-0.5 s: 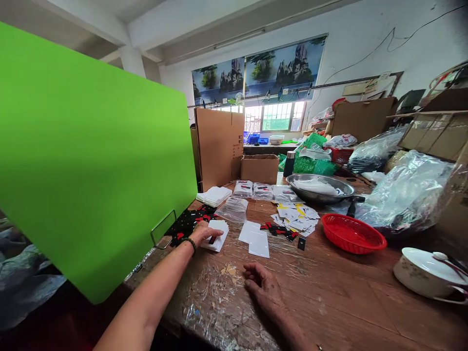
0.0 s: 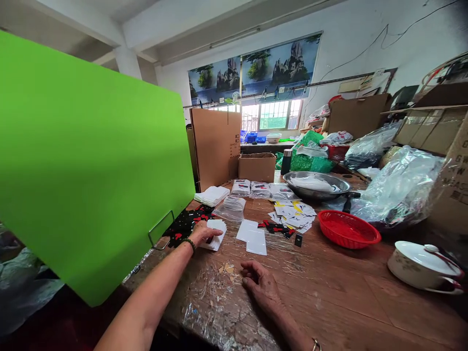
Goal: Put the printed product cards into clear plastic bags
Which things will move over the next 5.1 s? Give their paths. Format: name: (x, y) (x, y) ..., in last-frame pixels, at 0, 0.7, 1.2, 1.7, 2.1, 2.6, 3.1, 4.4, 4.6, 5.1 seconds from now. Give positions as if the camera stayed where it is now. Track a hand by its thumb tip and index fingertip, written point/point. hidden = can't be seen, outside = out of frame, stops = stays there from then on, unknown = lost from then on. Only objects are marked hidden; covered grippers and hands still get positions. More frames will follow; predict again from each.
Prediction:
first bunch of white and yellow cards: hidden hidden hidden (290, 204) (297, 192) (298, 247) (313, 283) (318, 290) (329, 299) (299, 289)
product card with yellow top band: hidden hidden hidden hidden hidden hidden hidden (391, 308) (384, 294) (384, 294)
left hand: (220, 233)/(211, 230) (261, 243)/(266, 240) (278, 248)/(285, 241) (270, 249)/(275, 246) (276, 238)/(276, 234) (303, 243)/(299, 237) (309, 271)/(307, 265) (328, 294)/(322, 288) (340, 303)/(330, 295) (311, 290)/(302, 284)
right hand: (246, 282)/(240, 268) (298, 250)/(290, 241) (279, 212)/(285, 204) (291, 204)/(288, 205) (298, 188)/(295, 194) (300, 241)/(296, 248) outside (414, 319)/(420, 321) (370, 300)/(367, 299) (367, 283)/(365, 291)

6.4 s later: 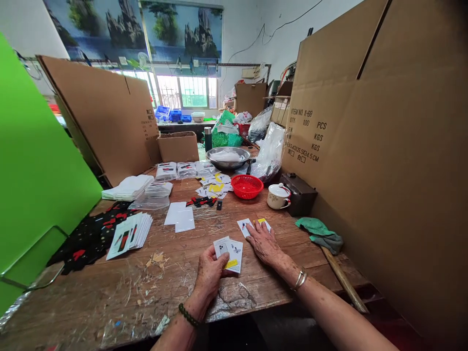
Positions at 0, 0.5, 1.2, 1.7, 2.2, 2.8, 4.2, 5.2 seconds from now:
second bunch of white and yellow cards: hidden hidden hidden hidden (211, 192) (213, 185) (186, 274) (158, 284)
left hand: (233, 253)/(228, 244) (229, 251)/(224, 244) (217, 248)/(213, 248) (198, 236)/(197, 231) (200, 234)/(201, 232) (199, 235)/(201, 233) (185, 268)/(182, 258) (159, 280)/(153, 274)
right hand: (250, 238)/(247, 226) (239, 238)/(236, 241) (222, 230)/(219, 230) (217, 226)/(214, 226) (213, 194)/(215, 192) (217, 186)/(214, 186) (192, 258)/(203, 265) (201, 240)/(201, 245)

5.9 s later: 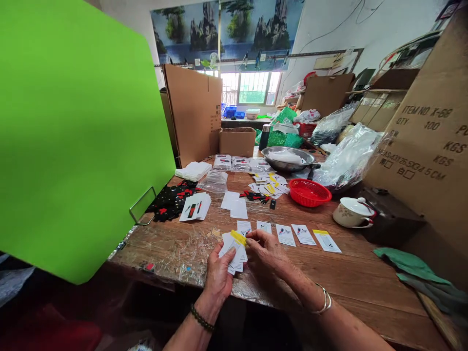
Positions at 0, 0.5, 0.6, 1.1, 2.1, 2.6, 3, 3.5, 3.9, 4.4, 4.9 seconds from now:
second bunch of white and yellow cards: (234, 251) (252, 263) (255, 264) (260, 257) (282, 267) (287, 274) (284, 269) (288, 270) (285, 269) (281, 262) (280, 260)
white printed product card: hidden hidden hidden (341, 240) (353, 265) stops
white printed product card: hidden hidden hidden hidden hidden hidden hidden hidden hidden (311, 264) (322, 258)
left hand: (237, 247)/(229, 240) (259, 259)/(251, 249) (263, 261)/(256, 250) (267, 254)/(260, 247) (292, 263)/(281, 254) (301, 272)/(286, 260) (295, 270)/(279, 259) (294, 266)/(278, 256) (293, 265)/(277, 255) (281, 257)/(269, 248) (283, 258)/(271, 247)
right hand: (247, 239)/(247, 241) (258, 250)/(268, 258) (261, 252)/(272, 260) (345, 245)/(341, 247) unknown

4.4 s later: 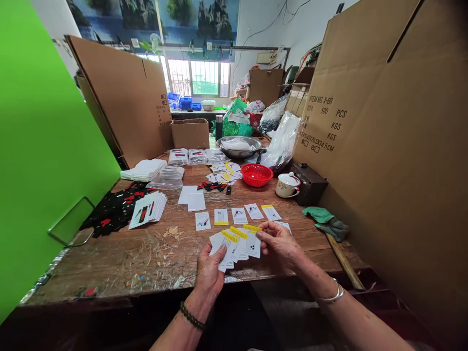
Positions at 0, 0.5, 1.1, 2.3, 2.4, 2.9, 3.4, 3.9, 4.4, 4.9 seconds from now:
second bunch of white and yellow cards: (231, 248) (230, 246) (233, 249) (221, 250) (216, 249) (213, 248) (217, 249) (212, 249) stops
white printed product card: (252, 242) (265, 233) stops
white printed product card: hidden hidden hidden hidden (236, 238) (248, 235) (249, 240) stops
left hand: (229, 244)/(221, 238) (231, 243)/(223, 237) (234, 246)/(225, 240) (221, 246)/(214, 240) (218, 245)/(210, 240) (212, 245)/(206, 238) (218, 246)/(211, 240) (213, 247)/(206, 240) stops
right hand: (256, 229)/(260, 231) (276, 238)/(264, 236) (247, 239)/(253, 246) (239, 236)/(242, 244) (244, 230)/(248, 237) (256, 242)/(252, 247) (258, 245)/(255, 253) (257, 249)/(251, 255) (260, 245)/(258, 254) (260, 248)/(256, 255)

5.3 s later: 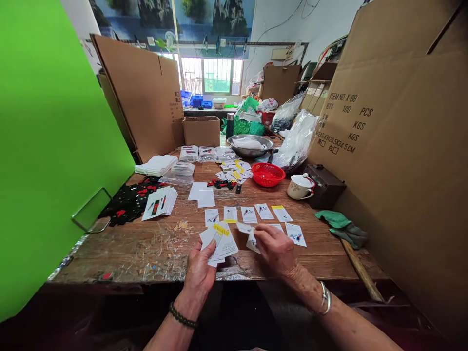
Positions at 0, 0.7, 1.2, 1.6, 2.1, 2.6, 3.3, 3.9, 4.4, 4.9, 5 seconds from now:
second bunch of white and yellow cards: (219, 243) (216, 249) (208, 246) (194, 242) (195, 245) (216, 227) hidden hidden hidden hidden hidden
white printed product card: (245, 228) (238, 234) (233, 238) stops
white printed product card: hidden hidden (229, 224) (218, 239) (215, 245) stops
bunch of black and red strips: hidden hidden hidden hidden hidden hidden (220, 178) (211, 176) (208, 162) (215, 172) (215, 173)
left hand: (218, 241)/(212, 233) (218, 245)/(211, 236) (209, 244)/(201, 238) (194, 241)/(188, 234) (197, 242)/(191, 236) (218, 220)/(215, 217) (205, 197)/(202, 197) (207, 193)/(206, 186) (223, 182)/(216, 180) (231, 191)/(224, 185) (231, 192)/(225, 186)
right hand: (262, 234)/(255, 234) (227, 243)/(225, 238) (235, 223)/(239, 227) (227, 242)/(223, 249) (231, 248)/(227, 248) unknown

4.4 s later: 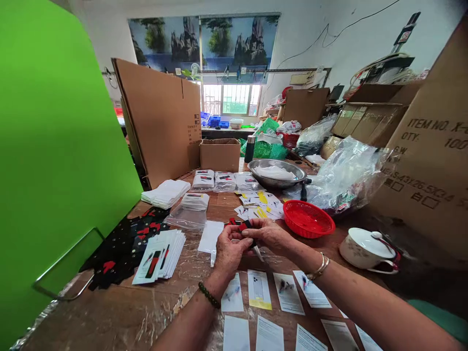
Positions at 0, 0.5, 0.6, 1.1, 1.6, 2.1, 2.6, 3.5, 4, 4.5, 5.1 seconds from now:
bunch of black and red strips: (244, 227) (261, 262) (261, 262) (251, 264) (274, 287) (298, 310) hidden hidden hidden hidden hidden
flat black strip: hidden hidden hidden (308, 267) (316, 272) (314, 279) (312, 286) (312, 286) (312, 286) (312, 286) hidden
flat black strip with red tab: hidden hidden hidden hidden hidden hidden hidden hidden (235, 220) (231, 222) (260, 286)
left hand: (255, 238)/(244, 229) (271, 261)/(257, 243) (270, 261)/(257, 243) (248, 259)/(243, 245) (269, 273)/(261, 256) (288, 294)/(281, 274) (282, 284)/(267, 266) (241, 259)/(241, 253) (232, 259)/(236, 253) (227, 248)/(225, 242) (229, 254)/(232, 248)
right hand: (242, 232)/(244, 230) (253, 239)/(258, 241) (255, 235)/(259, 238) (310, 271)/(306, 267) (319, 277)/(312, 275) (294, 281)/(288, 278) (359, 295)/(349, 296) (259, 210)/(255, 203) (237, 229)/(233, 221) (235, 223)/(239, 220) (258, 278)/(256, 270)

